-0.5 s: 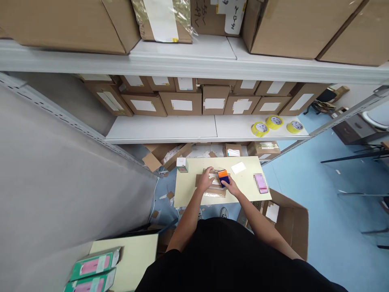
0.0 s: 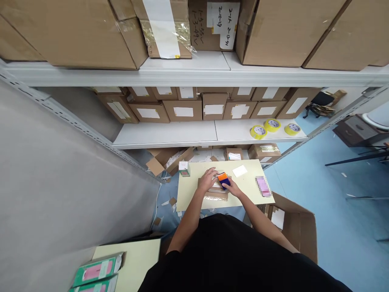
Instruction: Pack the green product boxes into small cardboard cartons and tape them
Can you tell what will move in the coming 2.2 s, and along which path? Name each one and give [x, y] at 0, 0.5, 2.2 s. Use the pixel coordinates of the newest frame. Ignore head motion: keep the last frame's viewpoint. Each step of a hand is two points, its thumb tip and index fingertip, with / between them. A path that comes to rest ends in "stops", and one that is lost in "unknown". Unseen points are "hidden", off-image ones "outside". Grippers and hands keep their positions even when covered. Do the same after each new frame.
orange and blue tape dispenser: [224, 180] [220, 183] [215, 180]
left hand: [216, 179]/[219, 175] [204, 171]/[207, 172] [206, 189]/[208, 176]
right hand: [223, 184]/[223, 180] [219, 187]/[220, 182] [213, 182]/[219, 182]

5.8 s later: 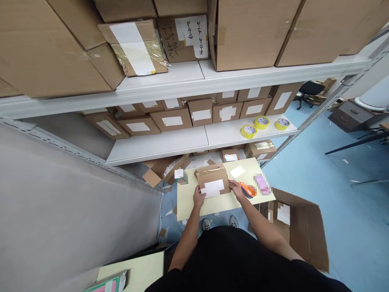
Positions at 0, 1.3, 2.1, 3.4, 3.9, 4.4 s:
small brown cardboard carton: [213, 182] [214, 184] [219, 201] outside outside outside
left hand: [205, 193]/[201, 184] [211, 197]/[209, 193] [215, 220]/[216, 219] outside outside outside
right hand: [229, 186]/[226, 180] [225, 196]/[226, 180] [218, 188]/[216, 186] outside outside outside

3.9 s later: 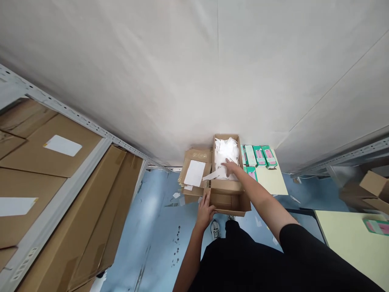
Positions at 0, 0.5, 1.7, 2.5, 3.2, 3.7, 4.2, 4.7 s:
small brown cardboard carton: [229, 199] [226, 200] [357, 270] outside outside outside outside outside
green product box: [378, 226] [378, 226] [378, 226] [378, 226] outside outside outside outside
handful of white paper strips: [226, 169] [228, 166] [327, 256] outside outside outside hidden hidden
left hand: [215, 211]/[215, 212] [214, 210]/[215, 210] [295, 245]/[297, 245] outside outside outside outside outside
right hand: [228, 178]/[221, 165] [229, 163]/[227, 160] [348, 267]/[358, 250] outside outside outside unknown

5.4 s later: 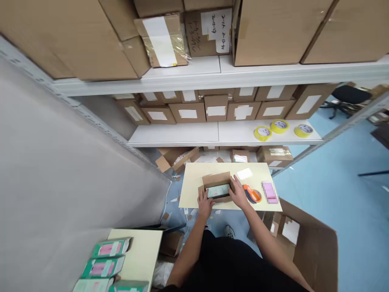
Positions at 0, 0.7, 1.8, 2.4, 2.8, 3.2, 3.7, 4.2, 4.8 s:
small brown cardboard carton: [217, 189] [187, 254] outside outside outside outside outside outside [228, 216]
green product box: [218, 191] [191, 244] outside outside outside outside outside outside [227, 214]
left hand: [214, 203]/[213, 203] [194, 271]/[194, 272] outside outside outside outside outside outside [219, 227]/[219, 227]
right hand: [229, 189]/[229, 178] [200, 236]/[192, 226] outside outside outside outside outside outside [244, 212]/[242, 197]

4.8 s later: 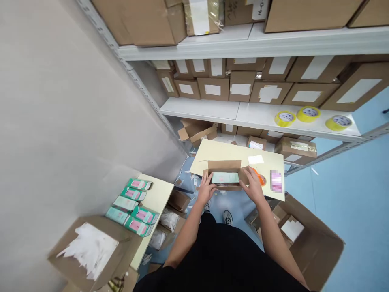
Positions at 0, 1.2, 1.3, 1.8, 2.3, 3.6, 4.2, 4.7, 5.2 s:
small brown cardboard carton: [225, 176] [226, 160] [226, 161] [224, 156] [224, 158] [224, 160] [224, 161] [224, 160] [230, 161]
orange and blue tape dispenser: [260, 177] [260, 177] [260, 177] [260, 177] [260, 177] [260, 177] [260, 177] [260, 177] [253, 172]
green product box: [225, 178] [223, 157] [223, 157] [223, 157] [223, 157] hidden hidden hidden hidden
left hand: [216, 188]/[216, 188] [211, 171]/[216, 160] [211, 170]/[216, 160] [216, 162]/[216, 159] [216, 152]/[219, 148] [205, 159]/[204, 159] [207, 155]/[209, 156] [216, 164]/[218, 158] [226, 170]/[227, 161]
right hand: [241, 180]/[242, 168] [240, 171]/[250, 168] [236, 170]/[246, 166] [231, 165]/[234, 164] [234, 165]/[240, 162] [233, 165]/[233, 160] [233, 165]/[233, 160] [233, 165]/[233, 160] [250, 170]/[256, 162]

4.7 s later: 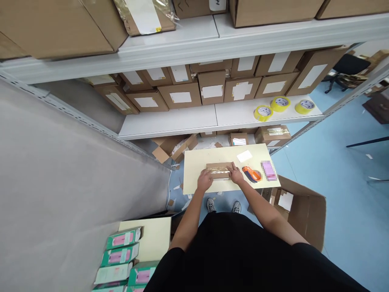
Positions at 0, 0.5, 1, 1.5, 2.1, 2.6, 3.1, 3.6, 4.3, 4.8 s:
small brown cardboard carton: [219, 171] [225, 169] [227, 169] stops
orange and blue tape dispenser: [252, 174] [249, 170] [248, 173] [243, 162] [233, 167] [232, 170] [233, 169] [236, 170] [231, 170] [230, 169]
left hand: [212, 178]/[212, 170] [224, 180]/[222, 169] [227, 183]/[223, 170] [226, 183]/[224, 171] [225, 160]/[226, 158] [231, 164]/[230, 164] [225, 161]/[227, 162] [209, 160]/[211, 163] [212, 170]/[210, 174] unknown
right hand: [229, 173]/[227, 167] [247, 171]/[250, 162] [248, 179]/[248, 174] [244, 167]/[243, 166] [235, 173]/[233, 169] [234, 176]/[231, 171] [234, 170]/[235, 172] [237, 171]/[237, 172] [230, 168]/[232, 167] [230, 168]/[232, 167]

